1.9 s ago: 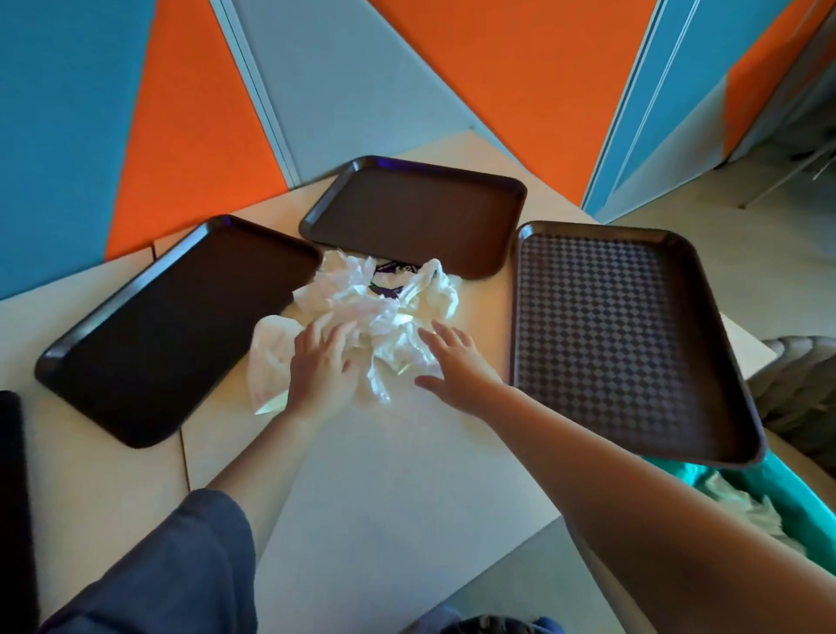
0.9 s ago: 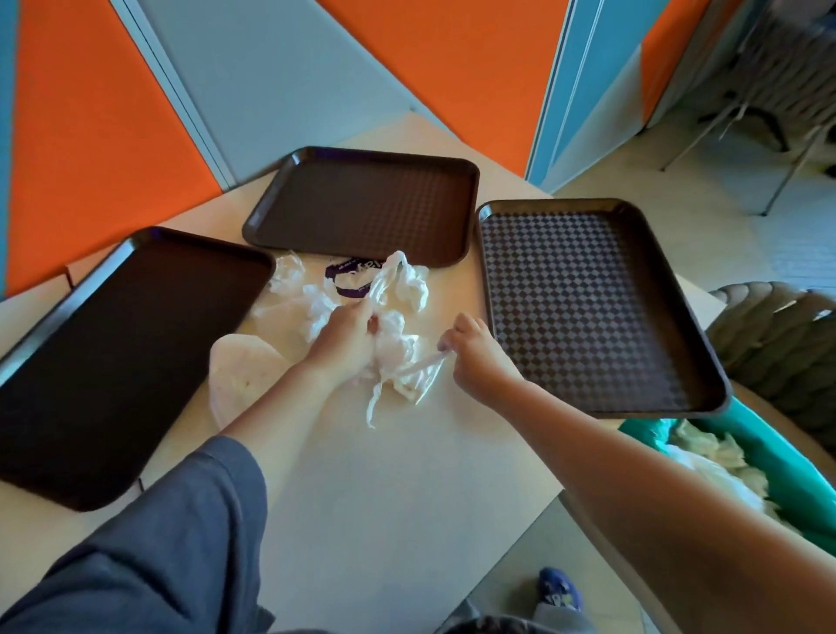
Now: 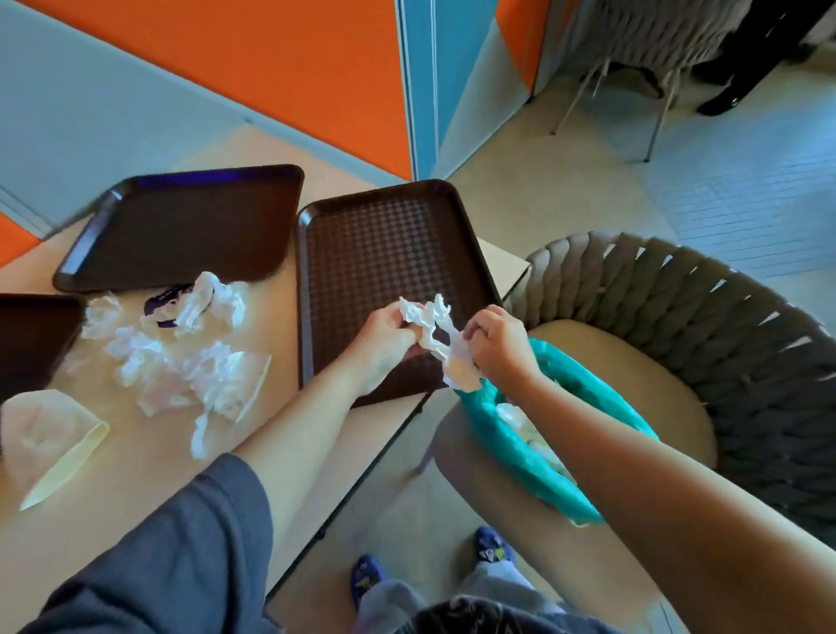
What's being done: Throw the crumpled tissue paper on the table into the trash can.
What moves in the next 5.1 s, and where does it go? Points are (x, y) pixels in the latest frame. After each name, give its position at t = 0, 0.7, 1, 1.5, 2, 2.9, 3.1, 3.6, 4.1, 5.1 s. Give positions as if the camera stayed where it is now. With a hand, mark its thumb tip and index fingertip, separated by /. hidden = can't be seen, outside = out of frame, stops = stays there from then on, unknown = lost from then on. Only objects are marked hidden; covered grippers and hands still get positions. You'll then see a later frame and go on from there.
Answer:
crumpled white tissue: (441, 337) (581, 438) (579, 428) (555, 448) (561, 420) hidden hidden hidden hidden hidden
bunch of crumpled white tissues: (216, 382) (216, 382) (216, 382) (216, 382) (216, 382) (216, 382) (226, 381) (190, 377) (258, 305) (583, 403)
left hand: (425, 327)/(438, 312) (542, 405)/(544, 405) (538, 396)/(546, 396) (541, 441)/(534, 448) (529, 366)/(529, 343) (205, 420)/(186, 381) (209, 426)/(195, 399) (172, 428)/(186, 420) (240, 372)/(253, 360) (578, 442)/(588, 442)
right hand: (481, 327)/(464, 336) (622, 437)/(608, 439) (611, 431)/(604, 432) (581, 475)/(573, 474) (555, 353)/(548, 326) (240, 414)/(242, 356) (227, 434)/(248, 358) (263, 388)/(257, 381) (325, 342)/(329, 342) (637, 429)/(651, 442)

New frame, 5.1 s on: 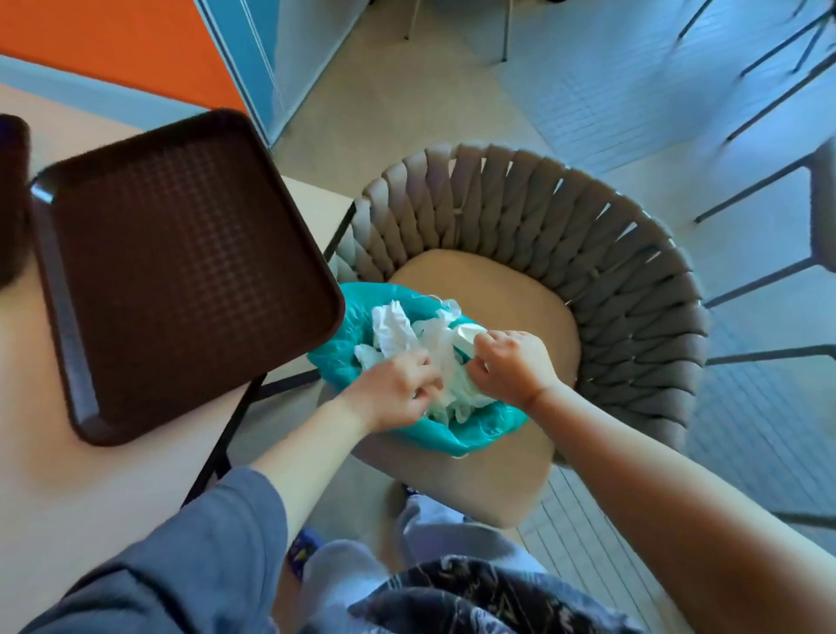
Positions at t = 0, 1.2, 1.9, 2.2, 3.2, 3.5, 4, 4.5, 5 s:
bunch of crumpled white tissues: (425, 346) (428, 381) (425, 389) (425, 389) hidden hidden hidden hidden hidden
long twisted white tissue: outside outside outside outside outside outside outside outside (223, 350)
crumpled white tissue: outside outside outside outside outside outside (4, 377) (73, 376) (320, 315)
left hand: (424, 389)/(435, 386) (411, 385)/(401, 391) (380, 354)/(379, 359) (221, 351)/(225, 331) outside outside outside (17, 466)/(41, 454) (279, 370)/(293, 334)
right hand: (476, 360)/(491, 369) (457, 418)/(453, 417) (412, 340)/(402, 322) (253, 311)/(240, 279) outside outside outside/(23, 402) (108, 352)/(106, 358) (344, 303)/(329, 283)

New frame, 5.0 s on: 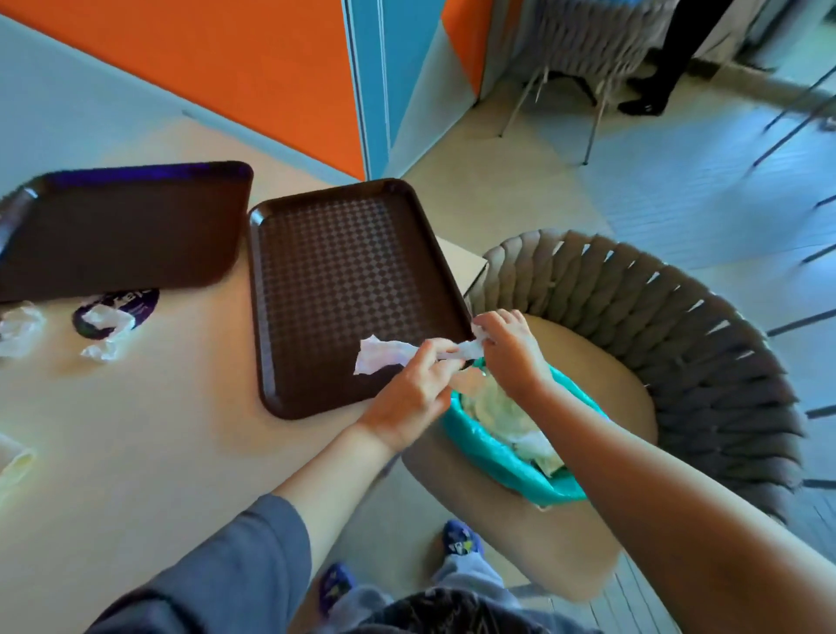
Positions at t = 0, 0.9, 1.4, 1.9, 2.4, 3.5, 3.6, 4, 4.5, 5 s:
long twisted white tissue: (405, 356) (507, 408) stops
crumpled white tissue: (473, 345) (548, 410) (556, 439) hidden hidden hidden hidden hidden hidden hidden
small white tissue ball: (18, 329) (18, 329) (18, 329) (18, 329) (18, 329) (51, 334) (68, 340) (137, 308) (380, 299) (528, 362)
small twisted white tissue: (108, 331) (108, 331) (108, 331) (108, 331) (108, 331) (110, 339) (122, 343) (196, 310) (433, 293) (563, 379)
left hand: (448, 380)/(463, 354) (498, 390)/(499, 391) (514, 394)/(519, 373) (402, 394)/(383, 354) (154, 379)/(127, 342) (63, 337)/(44, 353) (63, 348)/(67, 349) (120, 315)/(131, 308) (383, 294)/(379, 299) (516, 351)/(526, 346)
right hand: (487, 340)/(476, 321) (558, 427)/(542, 418) (545, 378)/(536, 349) (406, 342)/(394, 307) (178, 348)/(158, 305) (128, 331)/(113, 332) (133, 331)/(128, 336) (206, 297)/(187, 297) (454, 290)/(427, 264) (577, 377)/(565, 377)

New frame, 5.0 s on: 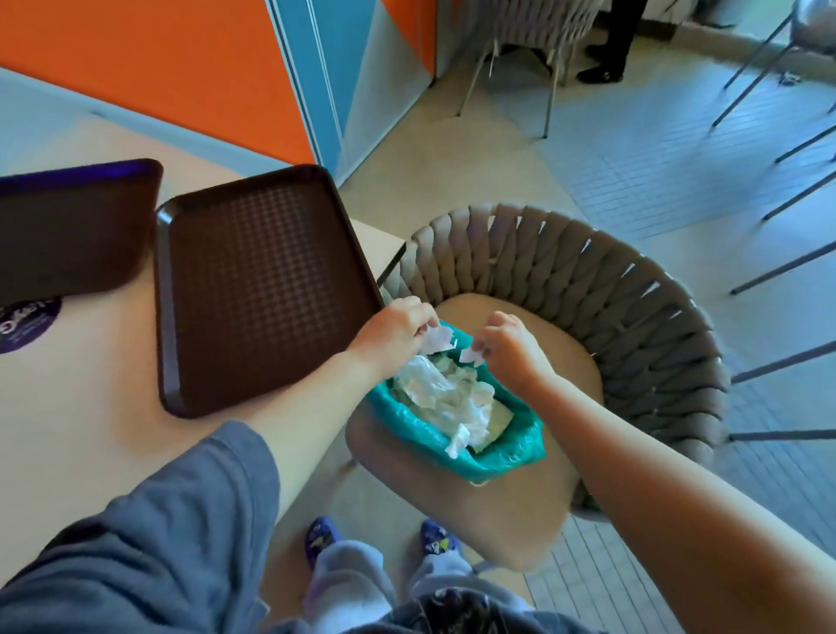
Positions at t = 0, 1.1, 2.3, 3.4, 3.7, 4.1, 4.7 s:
cream paper wrapper: outside outside outside (381, 345) (464, 362) (454, 388) (461, 412)
left hand: (417, 330)/(429, 324) (162, 393)/(181, 360) outside (351, 331)/(352, 319) (402, 303)/(404, 306) (375, 327)/(355, 301) (365, 335)/(349, 310)
right hand: (487, 351)/(476, 352) (285, 341)/(276, 321) (10, 463)/outside (367, 326)/(388, 298) (465, 345)/(486, 324) (472, 397)/(472, 351) (469, 427)/(464, 427)

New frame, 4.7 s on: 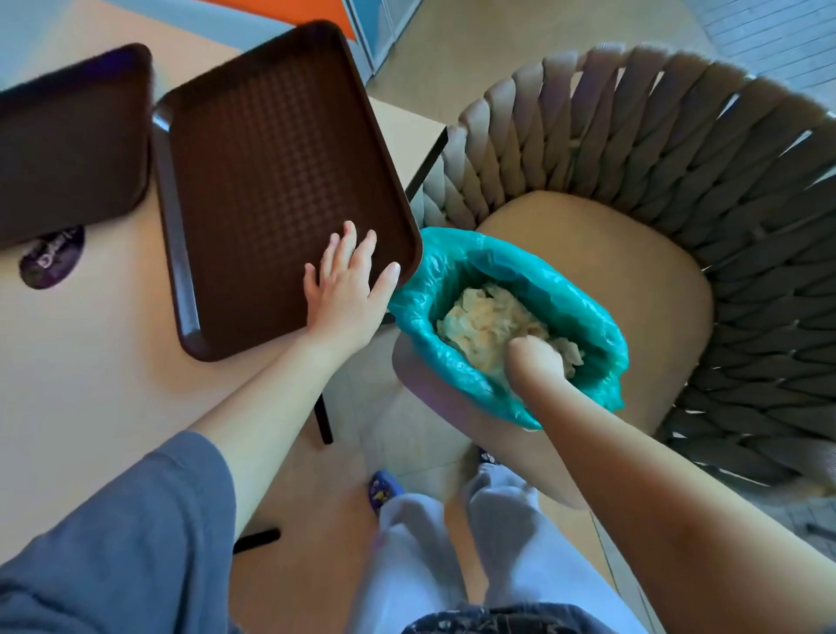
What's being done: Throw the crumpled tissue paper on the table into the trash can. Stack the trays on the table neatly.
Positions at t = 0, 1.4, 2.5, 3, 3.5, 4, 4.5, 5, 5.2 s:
dark brown checkered tray: (281, 193) (263, 234) (258, 326) (229, 380) (218, 378) (230, 377) (263, 394) stops
dark brown checkered tray: (65, 148) (65, 148) (65, 148) (65, 148) (65, 148) (65, 148) (65, 148) (65, 148) (71, 169)
left hand: (389, 263)/(370, 229) (178, 370)/(163, 385) (77, 478)/(57, 463) (54, 575)/(51, 584) (2, 600)/outside (5, 600)/(17, 579) outside outside outside
right hand: (524, 365)/(518, 362) (339, 300)/(348, 286) (253, 244)/(290, 210) (226, 268)/(239, 259) (207, 272)/(221, 263) (201, 281)/(214, 266) (110, 244)/(131, 216) (97, 144)/(119, 130) (113, 136)/(135, 121)

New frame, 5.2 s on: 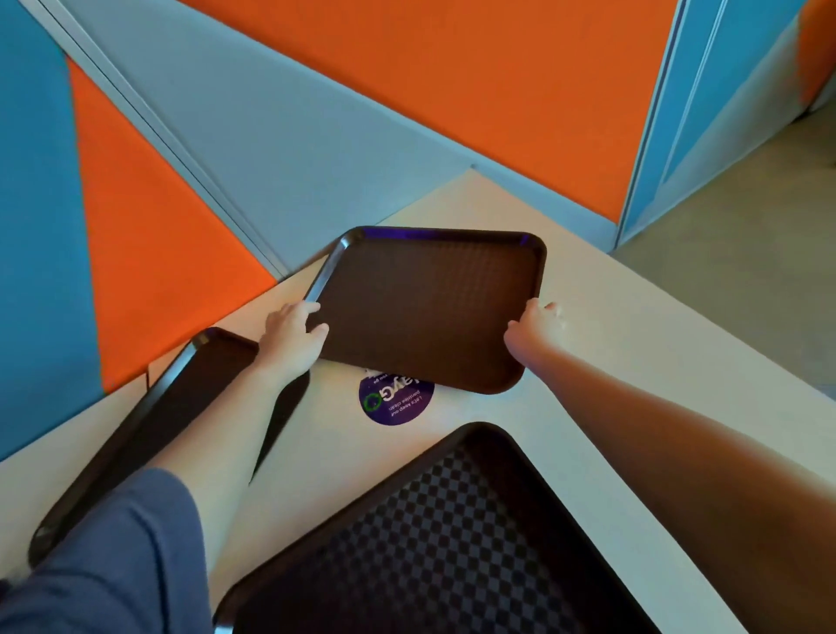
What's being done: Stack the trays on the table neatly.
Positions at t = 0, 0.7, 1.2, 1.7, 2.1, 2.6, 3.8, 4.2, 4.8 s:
dark brown checkered tray: (425, 306) (425, 309) (417, 307) (383, 370) (357, 481) (403, 570) (441, 576) (462, 579) (462, 579)
black plastic tray: (163, 438) (163, 438) (163, 438) (163, 438) (163, 438) (163, 438) (163, 438) (163, 438) (203, 451)
left hand: (321, 322)/(316, 305) (316, 314)/(298, 310) (287, 323)/(279, 325) (218, 412)/(208, 427) (149, 617)/outside outside outside outside (59, 624)/(46, 631)
right hand: (515, 322)/(530, 310) (530, 314)/(545, 287) (542, 301)/(547, 279) (535, 336)/(531, 320) (509, 418)/(502, 399) (545, 507)/(532, 481) (543, 502)/(553, 463) (386, 442)/(379, 402) (258, 398)/(260, 376)

